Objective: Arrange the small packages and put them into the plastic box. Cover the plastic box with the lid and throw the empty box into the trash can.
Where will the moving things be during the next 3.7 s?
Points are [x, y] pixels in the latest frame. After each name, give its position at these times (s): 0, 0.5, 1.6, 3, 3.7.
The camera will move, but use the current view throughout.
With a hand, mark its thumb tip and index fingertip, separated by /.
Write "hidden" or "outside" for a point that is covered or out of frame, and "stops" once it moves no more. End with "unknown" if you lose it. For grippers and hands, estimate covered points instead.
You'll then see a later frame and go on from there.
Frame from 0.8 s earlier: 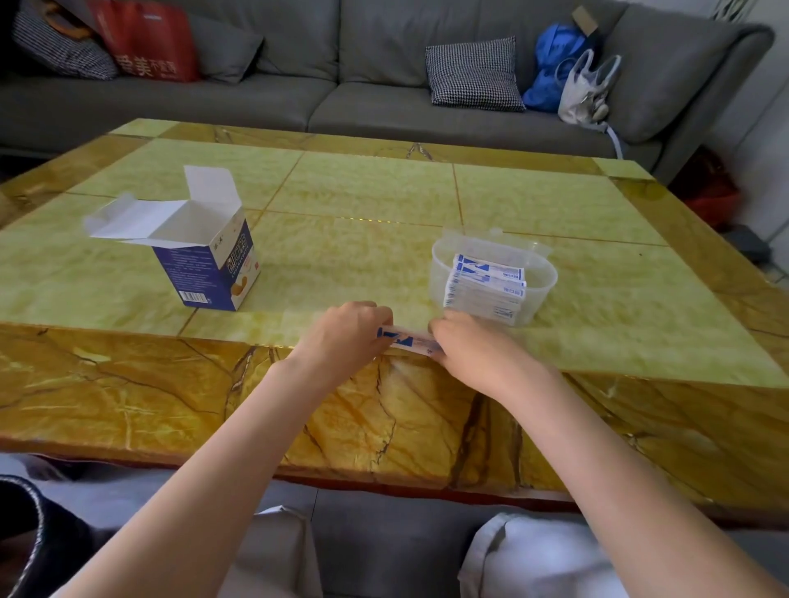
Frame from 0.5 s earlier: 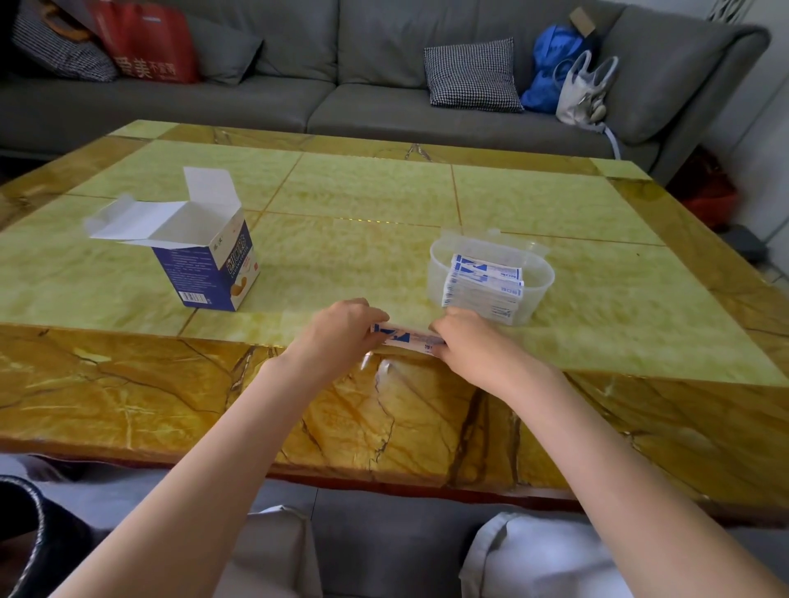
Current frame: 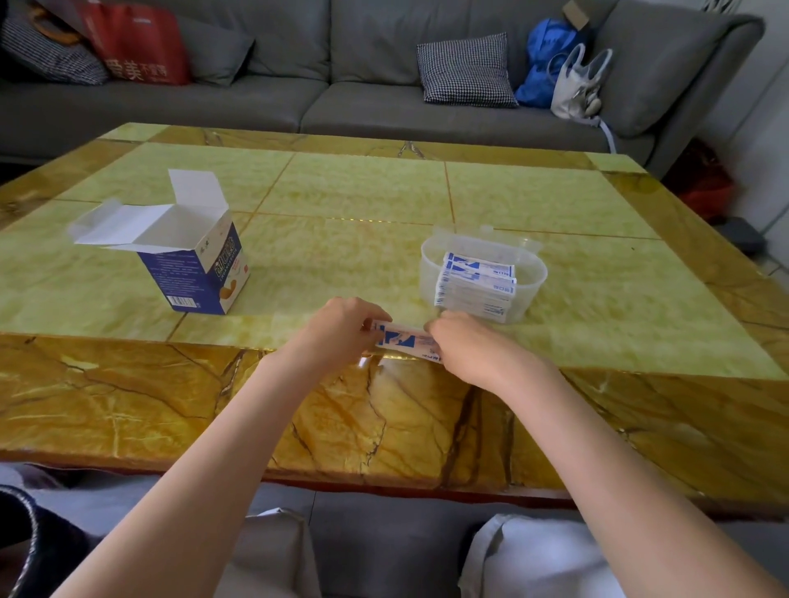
stack of white and blue bandage packets: [409, 342] [486, 219] [478, 277] hidden hidden
clear plastic box lid: [486, 242] [486, 242] [486, 242] [460, 235] [382, 247]
blue and white cardboard box: [195, 264] [195, 264] [195, 264] [195, 264] outside
left hand: [377, 326]/[389, 314] [444, 211]/[438, 204] [425, 202]/[425, 213] [407, 244]/[436, 221] outside
right hand: [440, 342]/[427, 343] [523, 211]/[530, 206] [550, 218]/[545, 226] [472, 271]/[472, 221] outside

